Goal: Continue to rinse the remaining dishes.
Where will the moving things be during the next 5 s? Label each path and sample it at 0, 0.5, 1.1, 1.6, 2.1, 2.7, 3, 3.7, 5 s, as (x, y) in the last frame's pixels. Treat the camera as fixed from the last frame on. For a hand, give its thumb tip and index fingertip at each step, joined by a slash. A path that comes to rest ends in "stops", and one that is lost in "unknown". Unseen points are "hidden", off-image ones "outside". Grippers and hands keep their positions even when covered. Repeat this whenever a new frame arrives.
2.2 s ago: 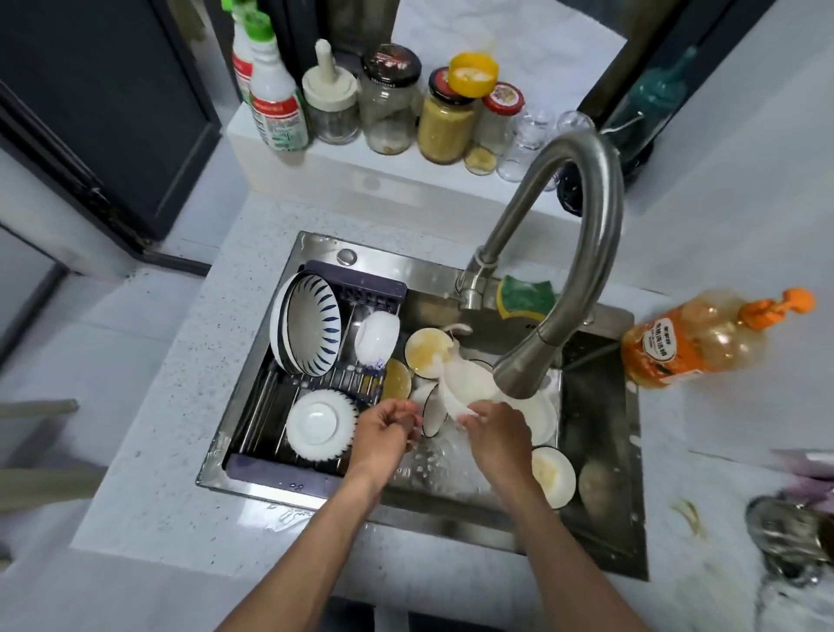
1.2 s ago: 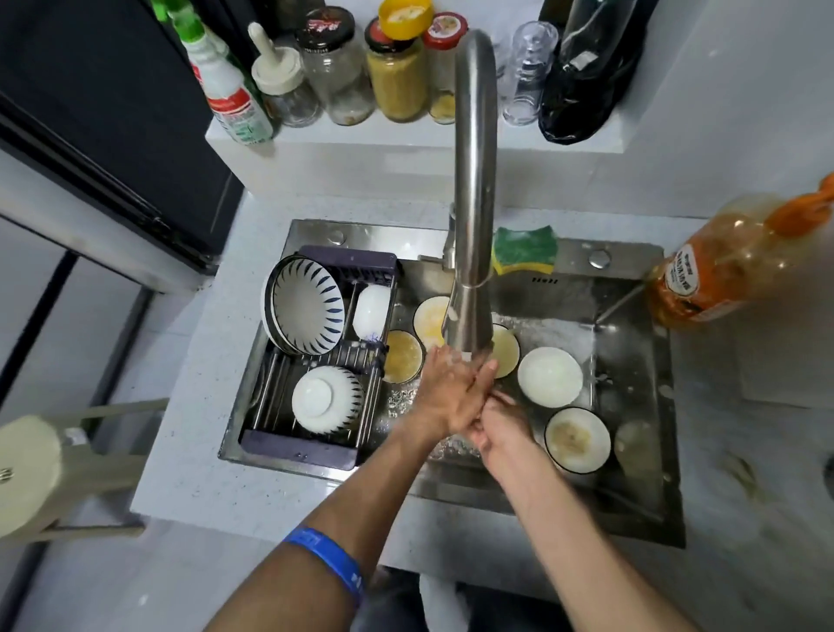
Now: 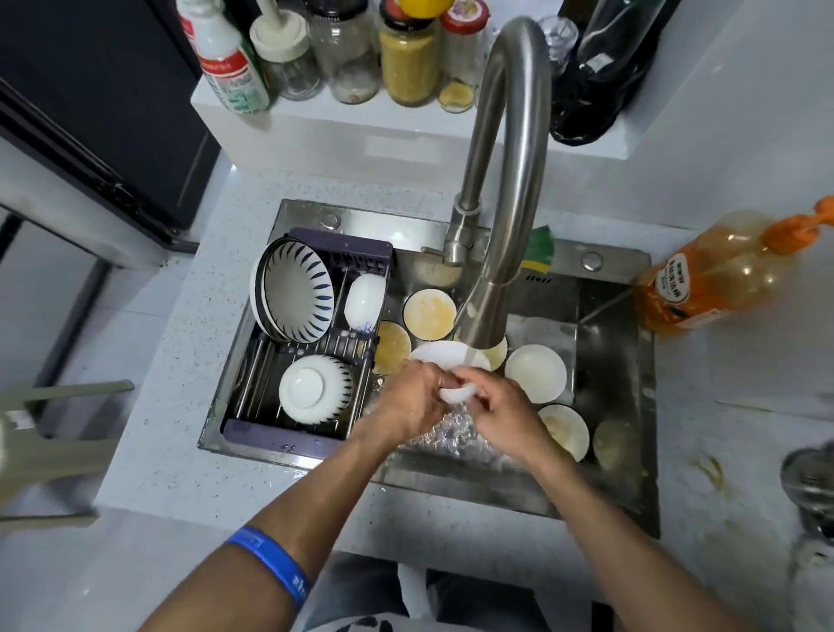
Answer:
small white bowl with blue motif: (448, 369) (471, 359) (462, 361) (477, 367) (448, 358) (453, 365) (450, 371) (467, 345) (467, 360)
left hand: (452, 408)/(461, 394) (413, 382)/(407, 350) (439, 350)/(456, 348) (452, 314)/(468, 335) (462, 361)/(459, 347) (412, 374)/(418, 346) (406, 377)/(415, 363) (439, 363)/(447, 337) (439, 371)/(453, 338)
right hand: (464, 393)/(451, 367) (465, 401)/(478, 403) (459, 375)/(459, 382) (479, 362)/(471, 369) (471, 373)/(462, 374) (455, 406)/(469, 407) (449, 420)/(462, 419) (478, 412)/(478, 406) (463, 407)/(468, 406)

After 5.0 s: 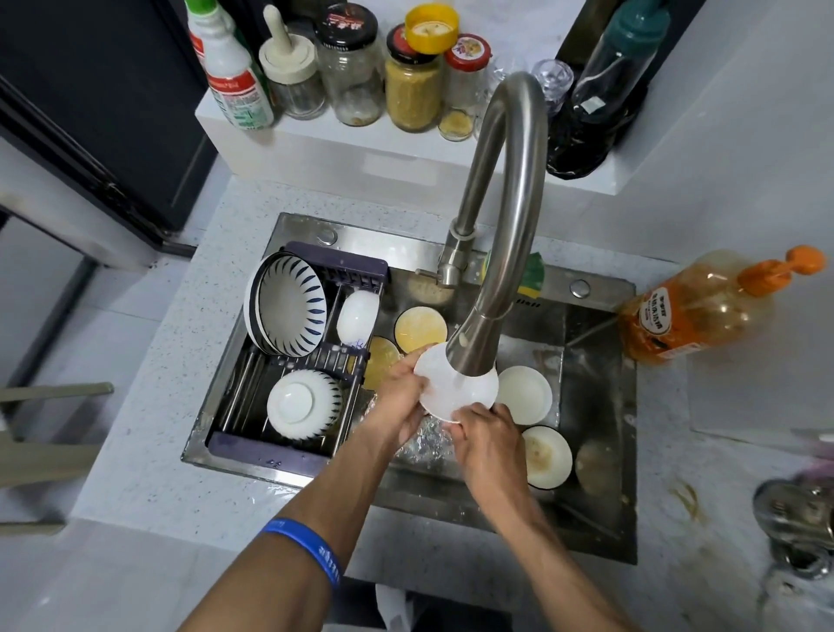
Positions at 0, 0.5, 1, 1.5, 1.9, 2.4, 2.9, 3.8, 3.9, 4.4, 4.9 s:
small white bowl with blue motif: (456, 383) (474, 390) (429, 383) (443, 381) (439, 369) (431, 390) (337, 326) (352, 318) stops
white bowl with dark rim: hidden (407, 383) (407, 383) (407, 383) (407, 383) (407, 383) (407, 383) (407, 383) (410, 378) (417, 397) (416, 395)
left hand: (428, 393)/(444, 361) (484, 367)/(469, 367) (429, 358)/(429, 360) (407, 404)/(432, 396) (419, 405)/(405, 360) (427, 389)/(408, 375) (366, 338)/(322, 308) (384, 406)/(395, 387) (383, 407)/(395, 397) (385, 418)/(393, 402) (402, 408)/(411, 390)
right hand: (451, 430)/(456, 429) (466, 390)/(456, 391) (454, 375)/(436, 392) (449, 402)/(447, 385) (430, 407)/(433, 407) (437, 403)/(429, 394) (378, 417)/(383, 391) (397, 414)/(406, 404) (395, 404)/(400, 400) (421, 407)/(433, 406) (443, 387)/(444, 394)

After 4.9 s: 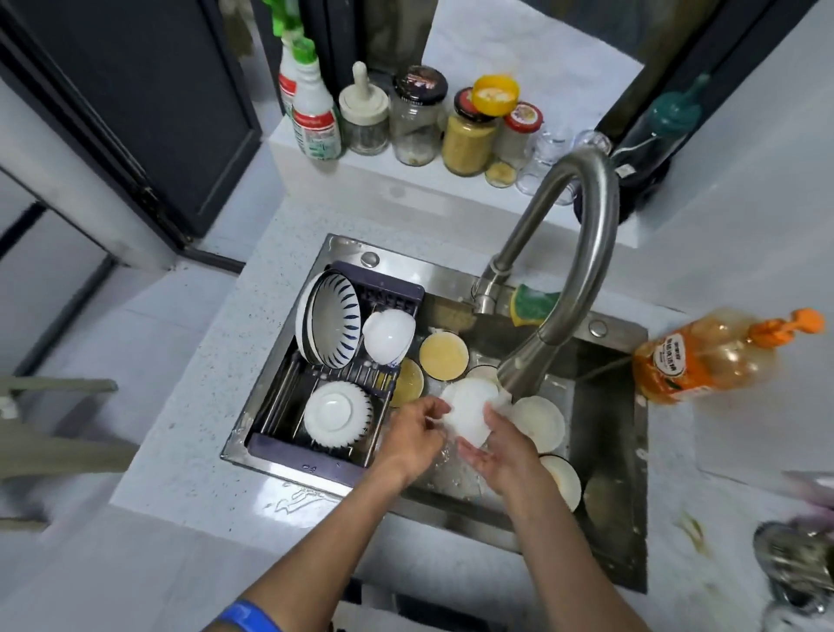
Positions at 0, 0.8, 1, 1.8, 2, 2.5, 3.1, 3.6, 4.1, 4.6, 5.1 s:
white bowl with dark rim: (472, 408) (520, 412) (499, 399) (487, 403) (488, 398) (478, 402) (461, 401) (478, 396) (503, 415) (476, 400) (489, 390)
left hand: (445, 422)/(453, 406) (502, 379)/(496, 373) (470, 381)/(468, 377) (485, 381)/(479, 385) (496, 414)/(488, 393) (445, 433)/(458, 384) (409, 377)/(434, 387) (477, 411)/(476, 388) (493, 359)/(490, 381) (484, 409)/(481, 396) (445, 418)/(466, 363)
right hand: (480, 406)/(477, 413) (524, 409)/(502, 413) (508, 405)/(485, 409) (506, 413)/(478, 423) (511, 418)/(508, 409) (472, 442)/(477, 437) (461, 448)/(463, 446) (474, 412)/(472, 407) (508, 416)/(497, 416) (491, 412)/(487, 408) (488, 438)/(494, 435)

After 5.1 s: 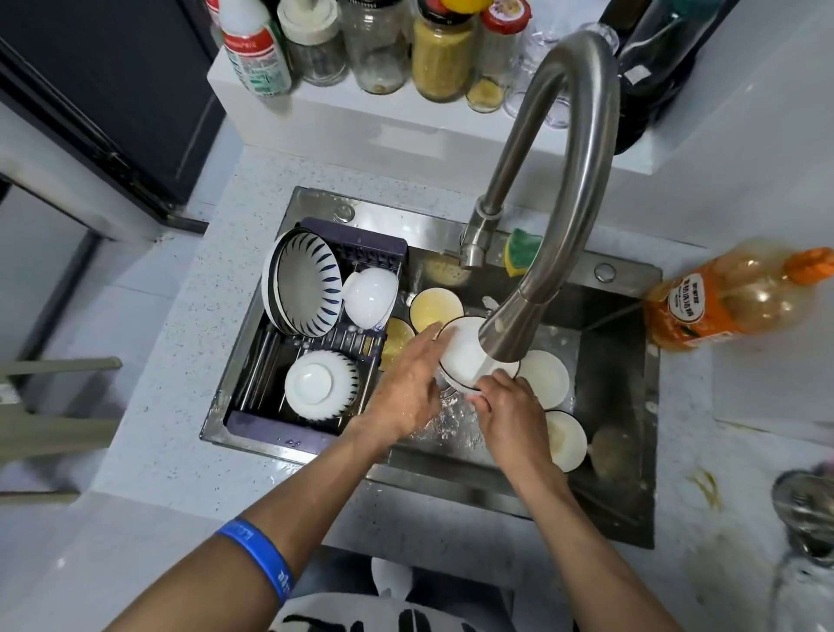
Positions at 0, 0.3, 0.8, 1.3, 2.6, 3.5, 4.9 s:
white bowl with dark rim: (476, 354) (480, 352) (469, 354) (476, 388) (323, 374) (318, 383) (318, 383)
plain white bowl: (542, 379) (542, 379) (542, 379) (542, 379) (542, 379) (538, 378) (512, 409)
left hand: (431, 386)/(452, 325) (405, 366)/(403, 349) (430, 363)/(439, 350) (485, 369)/(462, 355) (343, 412)/(309, 347) (443, 399)/(449, 388) (428, 395)/(437, 384)
right hand: (481, 404)/(486, 401) (477, 408)/(481, 407) (458, 381)/(462, 380) (487, 373)/(469, 384) (400, 409)/(394, 410) (507, 407)/(514, 394) unknown

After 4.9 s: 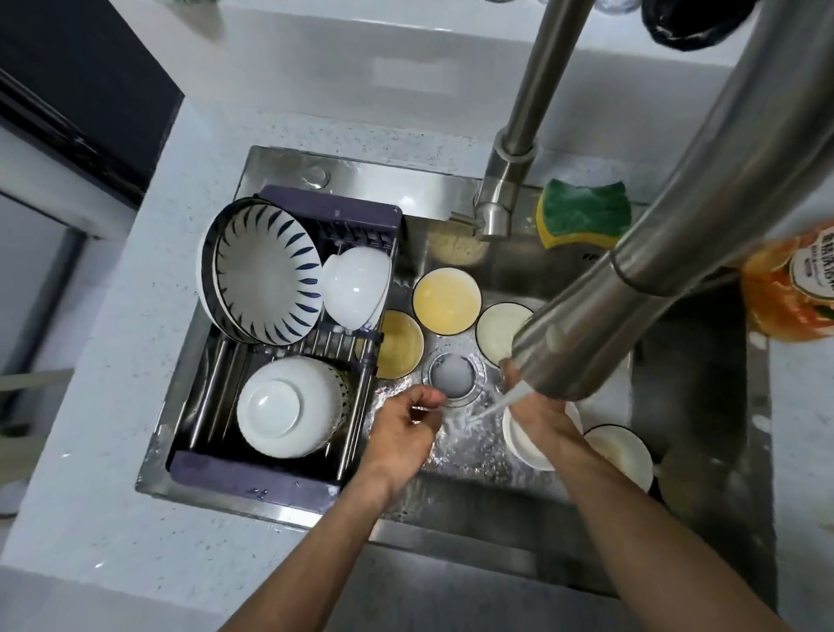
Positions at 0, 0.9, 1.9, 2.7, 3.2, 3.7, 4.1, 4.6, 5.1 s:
white bowl with dark rim: hidden (509, 467) (523, 463) (557, 478) (465, 428) (478, 447) (479, 443) (511, 447) (561, 449)
left hand: (438, 416)/(449, 402) (445, 422)/(459, 396) (398, 353)/(425, 370) (511, 349)/(493, 354) (482, 432)/(481, 402) (440, 435)/(474, 415) (389, 392)/(410, 382) (470, 423)/(469, 406) (535, 346)/(512, 339)

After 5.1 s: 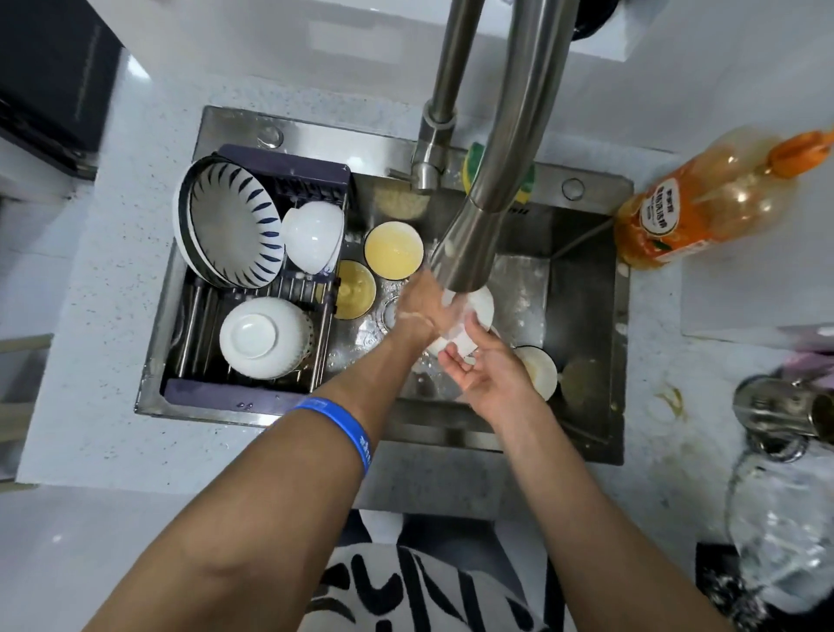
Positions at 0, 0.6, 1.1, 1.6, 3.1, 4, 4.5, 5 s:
white bowl with dark rim: (460, 321) (407, 298) (434, 311) (422, 310) (271, 325) (260, 334) stops
small bowl with blue stripes: (352, 289) (352, 289) (352, 289) (352, 289) (352, 289) (356, 285) (388, 330) (430, 320)
left hand: (459, 275)/(444, 273) (417, 324)/(413, 309) (378, 315)/(378, 277) (367, 305)/(384, 302) (302, 363)/(261, 291) (336, 294)/(342, 274) (344, 333)/(353, 312) (413, 323)/(415, 300)
right hand: (457, 315)/(454, 316) (423, 295)/(416, 296) (417, 354)/(436, 354) (411, 355)/(425, 357) (383, 351)/(374, 356) (357, 318)/(350, 311) (390, 338)/(397, 334) (439, 329)/(434, 324)

